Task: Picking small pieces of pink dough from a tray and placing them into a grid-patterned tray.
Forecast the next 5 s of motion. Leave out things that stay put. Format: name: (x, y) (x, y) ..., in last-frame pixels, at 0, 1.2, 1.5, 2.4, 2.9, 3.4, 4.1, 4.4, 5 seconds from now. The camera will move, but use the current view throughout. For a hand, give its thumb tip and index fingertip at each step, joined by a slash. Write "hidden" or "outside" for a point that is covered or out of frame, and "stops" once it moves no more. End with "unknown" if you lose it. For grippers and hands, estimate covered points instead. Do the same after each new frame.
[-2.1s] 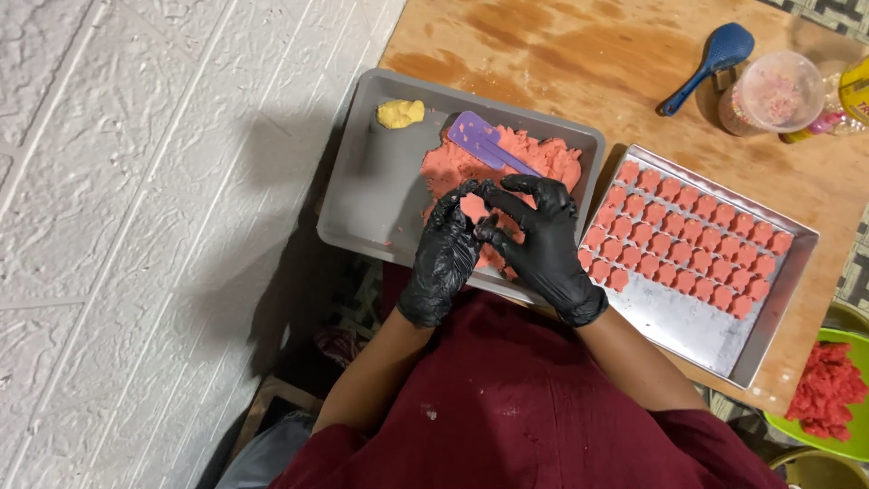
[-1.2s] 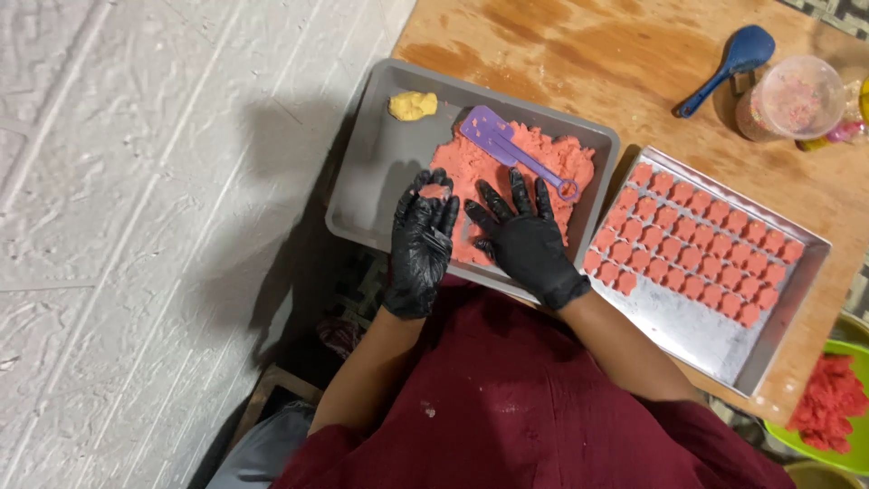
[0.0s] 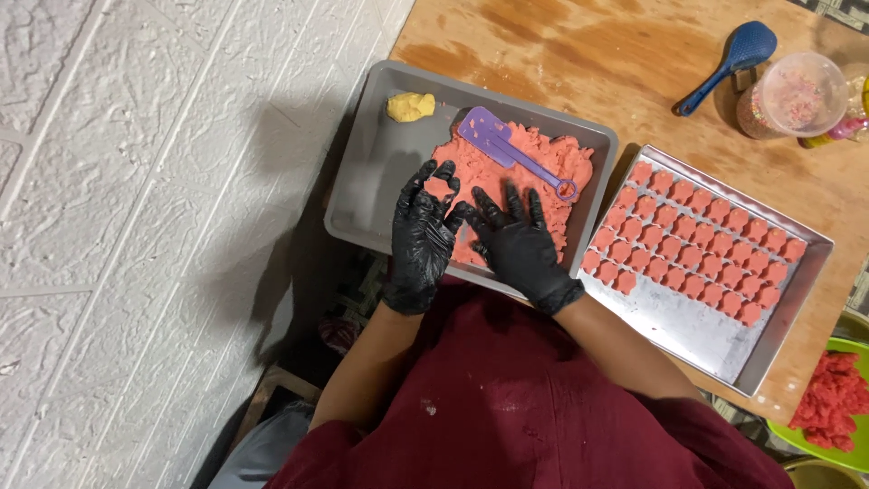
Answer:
flower-shaped pink dough piece: (437, 187) (484, 224) (459, 216) (515, 224) (522, 224) (520, 226) (522, 235) (532, 226) (538, 237)
small metal cookie cutter: (439, 187) (484, 224) (459, 216) (515, 224) (522, 226) (520, 228) (522, 235) (532, 227) (538, 237)
left hand: (443, 193)/(435, 169) (494, 235)/(485, 197) (471, 227)/(460, 193) (502, 230)/(501, 213) (513, 237)/(507, 211) (522, 236)/(514, 209) (506, 238)/(513, 213) (483, 228)/(472, 178) (503, 226)/(512, 208)
right hand: (474, 242)/(464, 210) (491, 247)/(492, 187) (486, 260)/(478, 218) (504, 239)/(524, 199) (521, 237)/(535, 213) (539, 225)/(543, 206) (522, 246)/(528, 216) (530, 240)/(540, 212) (538, 251)/(542, 219)

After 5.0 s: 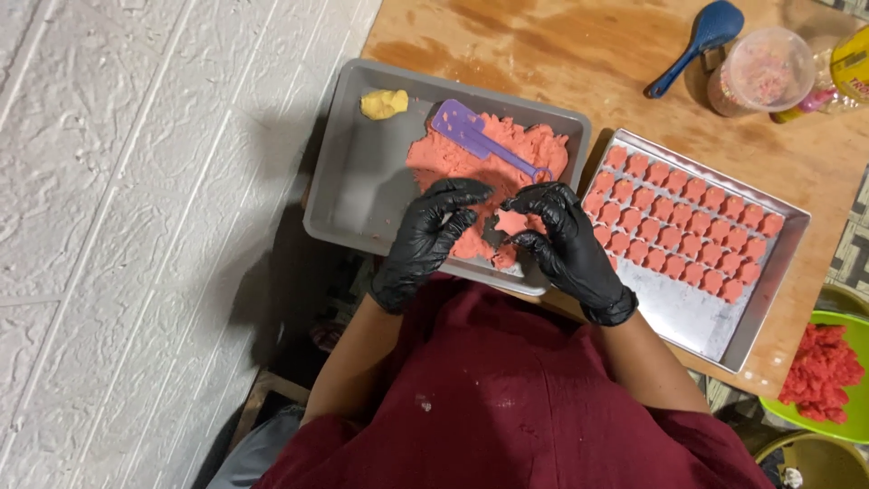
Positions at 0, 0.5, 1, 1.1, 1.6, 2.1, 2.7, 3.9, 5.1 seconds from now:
flower-shaped pink dough piece: (511, 221) (500, 230) (523, 231) (534, 230) (589, 215) (626, 234) (663, 276) (624, 281) (625, 284)
small metal cookie cutter: (511, 221) (500, 230) (524, 231) (535, 230) (591, 214) (630, 234) hidden hidden hidden
left hand: (477, 212)/(484, 194) (484, 217)/(488, 208) (450, 240)/(440, 225) (457, 229)/(443, 214) (563, 178)/(590, 178) (602, 211)/(617, 203) (598, 226)/(611, 212) (602, 253)/(625, 221) (612, 291)/(634, 270)
right hand: (511, 235)/(514, 203) (502, 238)/(501, 211) (527, 238)/(527, 207) (538, 240)/(537, 207) (635, 234)/(655, 196) (619, 251)/(678, 197) (657, 297)/(690, 243) (639, 282)/(638, 267) (655, 319)/(655, 305)

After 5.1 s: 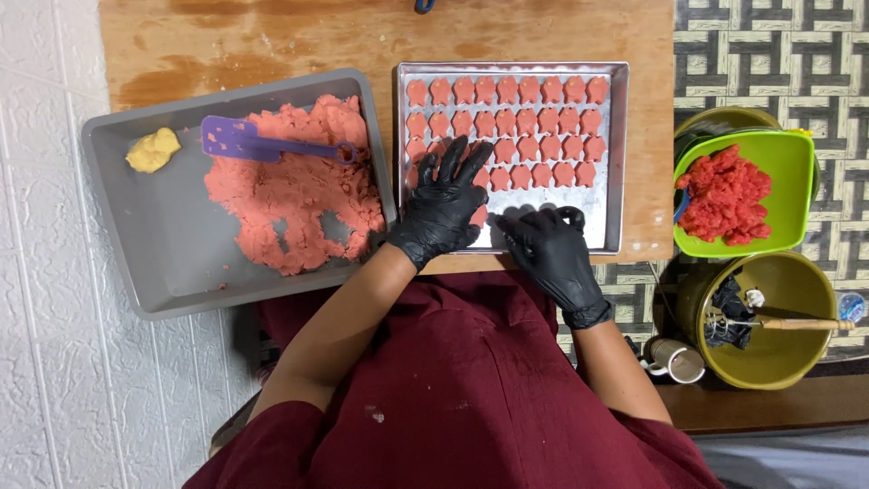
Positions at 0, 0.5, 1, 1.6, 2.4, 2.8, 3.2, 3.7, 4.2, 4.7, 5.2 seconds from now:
left hand: (472, 226)/(480, 198) (474, 223)/(475, 198) (474, 224)/(477, 198) (482, 220)/(482, 194) (479, 212)/(482, 188) (482, 223)/(483, 193) (481, 222)/(482, 193) (482, 223)/(482, 193) (485, 201)/(487, 184) (484, 222)/(481, 191) (481, 221)/(481, 191)
right hand: (509, 241)/(504, 227) (499, 245)/(481, 216) (496, 235)/(499, 218) (494, 241)/(482, 221) (490, 234)/(489, 225) (496, 228)/(490, 216) (492, 225)/(492, 218) (490, 234)/(498, 219) (484, 244)/(484, 225) (479, 247)/(482, 220) (479, 240)/(476, 217)

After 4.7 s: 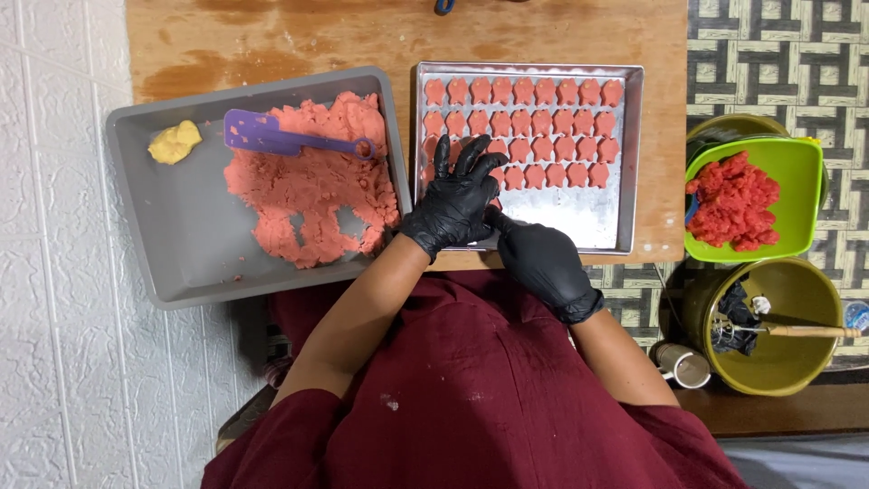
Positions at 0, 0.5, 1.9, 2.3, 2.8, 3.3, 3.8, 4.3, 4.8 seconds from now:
right hand: (492, 241)/(495, 215) (492, 235)/(489, 212) (524, 227)/(512, 211) (531, 224)/(517, 216) (515, 231)/(518, 230) (518, 229)/(519, 222) (498, 232)/(505, 225) (499, 240)/(501, 226) (489, 244)/(499, 226)

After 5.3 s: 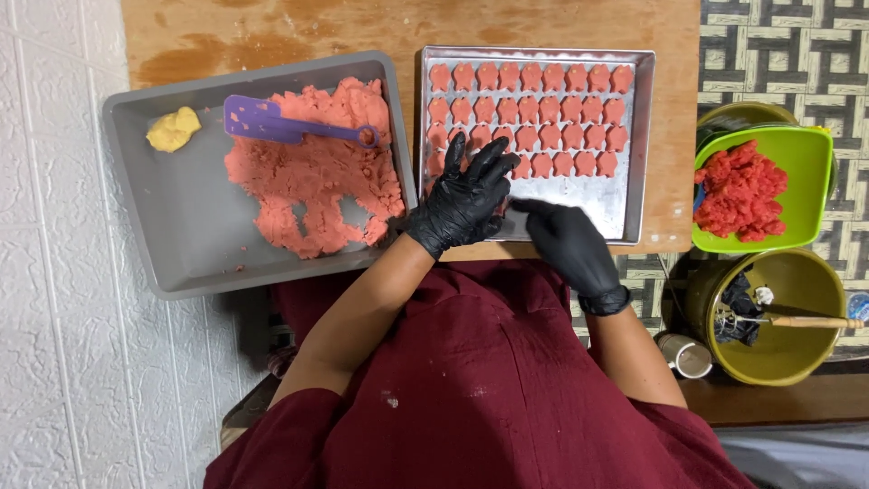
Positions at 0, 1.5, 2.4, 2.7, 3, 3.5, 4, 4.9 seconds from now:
flower-shaped pink dough piece: (500, 208) (490, 193) (491, 196) (492, 197) (492, 197) (483, 198) stops
small metal cookie cutter: hidden (404, 200) (400, 201) (401, 201) (400, 199) (360, 212) (252, 202) (230, 200)
left hand: (506, 218)/(504, 186) (417, 209)/(404, 186) (414, 206)/(403, 186) (414, 208)/(404, 187) (416, 207)/(405, 185) (395, 208)/(396, 185) (305, 195)/(272, 170) (296, 195)/(288, 184)
right hand: (528, 220)/(513, 204) (479, 214)/(491, 216) (496, 219)/(493, 207) (520, 199)/(521, 192) (525, 215)/(497, 195) (490, 206)/(475, 189) (318, 196)/(303, 179) (288, 188)/(274, 164)

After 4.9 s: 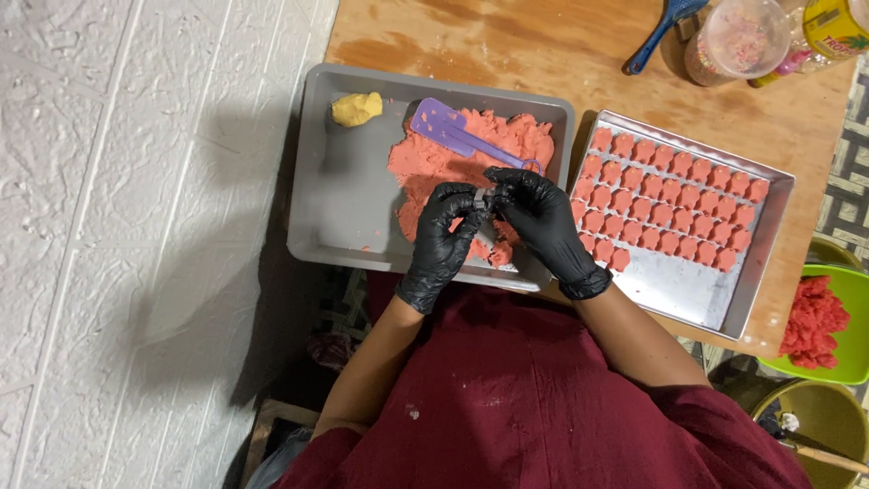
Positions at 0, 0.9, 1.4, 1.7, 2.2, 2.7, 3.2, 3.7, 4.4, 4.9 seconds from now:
small metal cookie cutter: (482, 200) (500, 206) (471, 198) (473, 206) (464, 199) (464, 199) (464, 199) (464, 199) (464, 199) hidden
left hand: (485, 207)/(482, 195) (506, 218)/(497, 212) (475, 206)/(469, 208) (482, 208)/(474, 208) (460, 206)/(455, 210) (500, 223)/(501, 201) (571, 247)/(569, 227) (576, 249)/(569, 217) (548, 222)/(542, 199) (551, 216)/(545, 191)
right hand: (491, 200)/(488, 176) (501, 199)/(502, 189) (512, 190)/(508, 170) (499, 215)/(479, 208) (509, 216)/(493, 193) (617, 209)/(534, 142) (589, 255)/(544, 140) (606, 199)/(559, 119) (637, 201)/(538, 127) (558, 205)/(544, 148)

